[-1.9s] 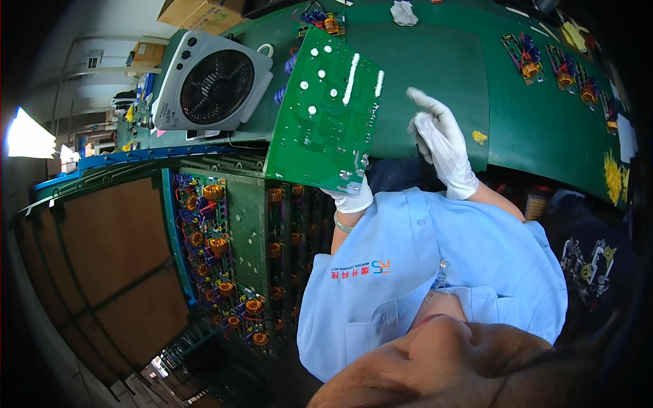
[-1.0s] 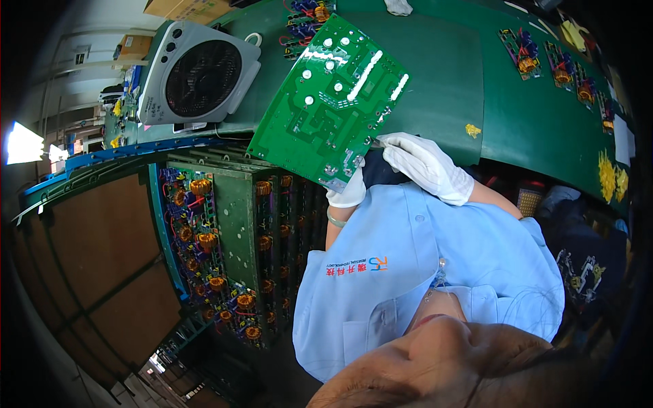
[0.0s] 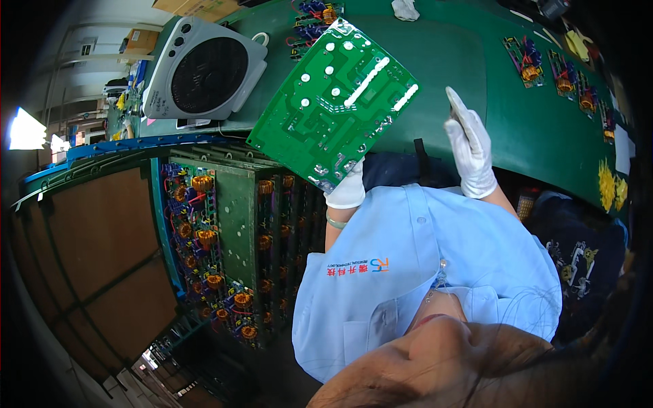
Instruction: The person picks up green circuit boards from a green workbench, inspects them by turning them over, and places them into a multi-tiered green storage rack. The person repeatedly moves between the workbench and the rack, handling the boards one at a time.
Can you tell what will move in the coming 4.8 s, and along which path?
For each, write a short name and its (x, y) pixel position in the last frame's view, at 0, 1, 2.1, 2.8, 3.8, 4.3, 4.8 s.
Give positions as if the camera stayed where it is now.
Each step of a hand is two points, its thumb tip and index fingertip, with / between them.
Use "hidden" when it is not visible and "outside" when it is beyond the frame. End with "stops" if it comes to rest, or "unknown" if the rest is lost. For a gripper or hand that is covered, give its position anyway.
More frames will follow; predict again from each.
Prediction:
green circuit board with blue capacitors and copper coil: (334, 104) (348, 117) (363, 123) (362, 130) (355, 127) (350, 108) (329, 80)
small dark metal hand tool: (457, 119) (465, 157) (462, 160) (461, 165) (453, 162) (440, 132) (447, 135)
left hand: (356, 162)/(355, 148) (354, 167)/(348, 153) (364, 176)/(355, 161) (361, 176)/(348, 160) (354, 169)/(339, 152) (317, 152)/(327, 120) (350, 150)/(334, 127)
right hand: (444, 124)/(451, 91) (442, 167)/(441, 120) (442, 173)/(442, 123) (446, 182)/(437, 132) (443, 183)/(432, 133) (430, 150)/(425, 125) (433, 148)/(428, 139)

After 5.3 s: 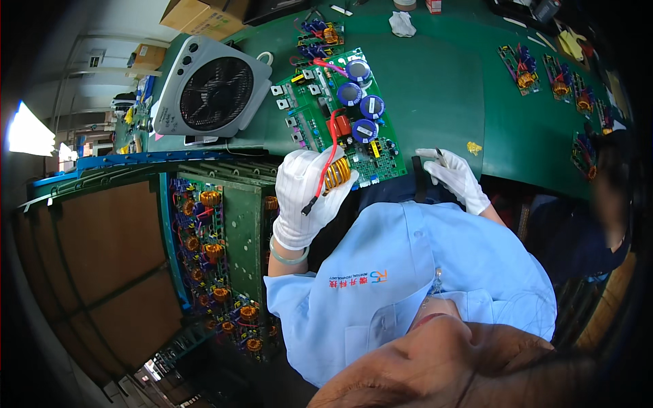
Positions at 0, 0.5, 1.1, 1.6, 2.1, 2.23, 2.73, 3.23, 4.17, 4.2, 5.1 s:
green circuit board with blue capacitors and copper coil: (340, 119) (348, 116) (368, 109) (375, 116) (367, 117) (358, 116) (356, 117) (340, 124) (243, 250) (244, 255) (248, 239)
small dark metal hand tool: (440, 154) (443, 157) hidden hidden hidden hidden hidden (451, 166) (350, 173) (344, 177) (284, 193)
left hand: (353, 177)/(341, 152) (355, 172)/(346, 149) (362, 165)/(360, 138) (355, 159)/(349, 132) (354, 162)/(341, 135) (350, 162)/(332, 136) (352, 160)/(334, 138) (357, 183)/(339, 164) (269, 248)/(251, 256) (266, 251)/(251, 260) (273, 256)/(264, 255)
right hand: (427, 166)/(421, 156) (429, 168)/(424, 158) (431, 165)/(423, 154) (434, 179)/(426, 167) (430, 175)/(424, 162) (431, 173)/(424, 160) (440, 175)/(433, 164) (436, 176)/(433, 165) (345, 190)/(341, 180) (339, 192)/(335, 182) (267, 232)/(242, 218)

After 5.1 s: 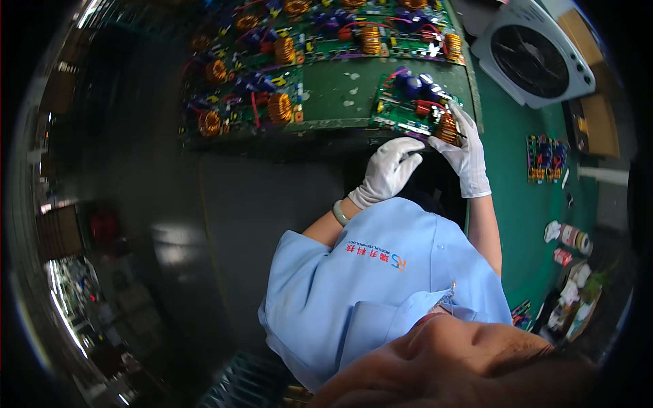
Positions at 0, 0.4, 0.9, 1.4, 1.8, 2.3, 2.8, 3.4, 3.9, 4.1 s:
small dark metal hand tool: (482, 166) (471, 136) (476, 124) stops
left hand: (418, 158)/(420, 146) (364, 163)/(361, 162) (339, 190)/(329, 179) (343, 186)/(331, 172) (337, 189)/(326, 172) (341, 188)/(330, 171) stops
right hand: (434, 138)/(452, 106) (441, 132)/(453, 110) (449, 126)/(462, 104) stops

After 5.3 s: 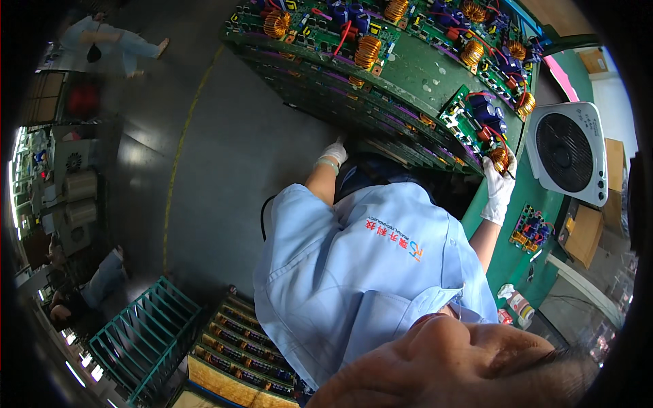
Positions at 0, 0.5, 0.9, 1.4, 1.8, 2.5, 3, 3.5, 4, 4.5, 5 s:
green circuit board with blue capacitors and copper coil: (476, 124) (476, 124) (475, 122) (475, 122) (475, 122) (468, 114) (475, 123) stops
left hand: (347, 153)/(341, 136) (353, 149)/(352, 129) (361, 146)/(360, 122) (359, 146)/(359, 122) (360, 148)/(357, 123) (372, 121)/(355, 110) (364, 97)/(361, 105) (371, 95)/(352, 106) (371, 99)/(359, 107) (372, 99)/(353, 105) (369, 98)/(354, 105)

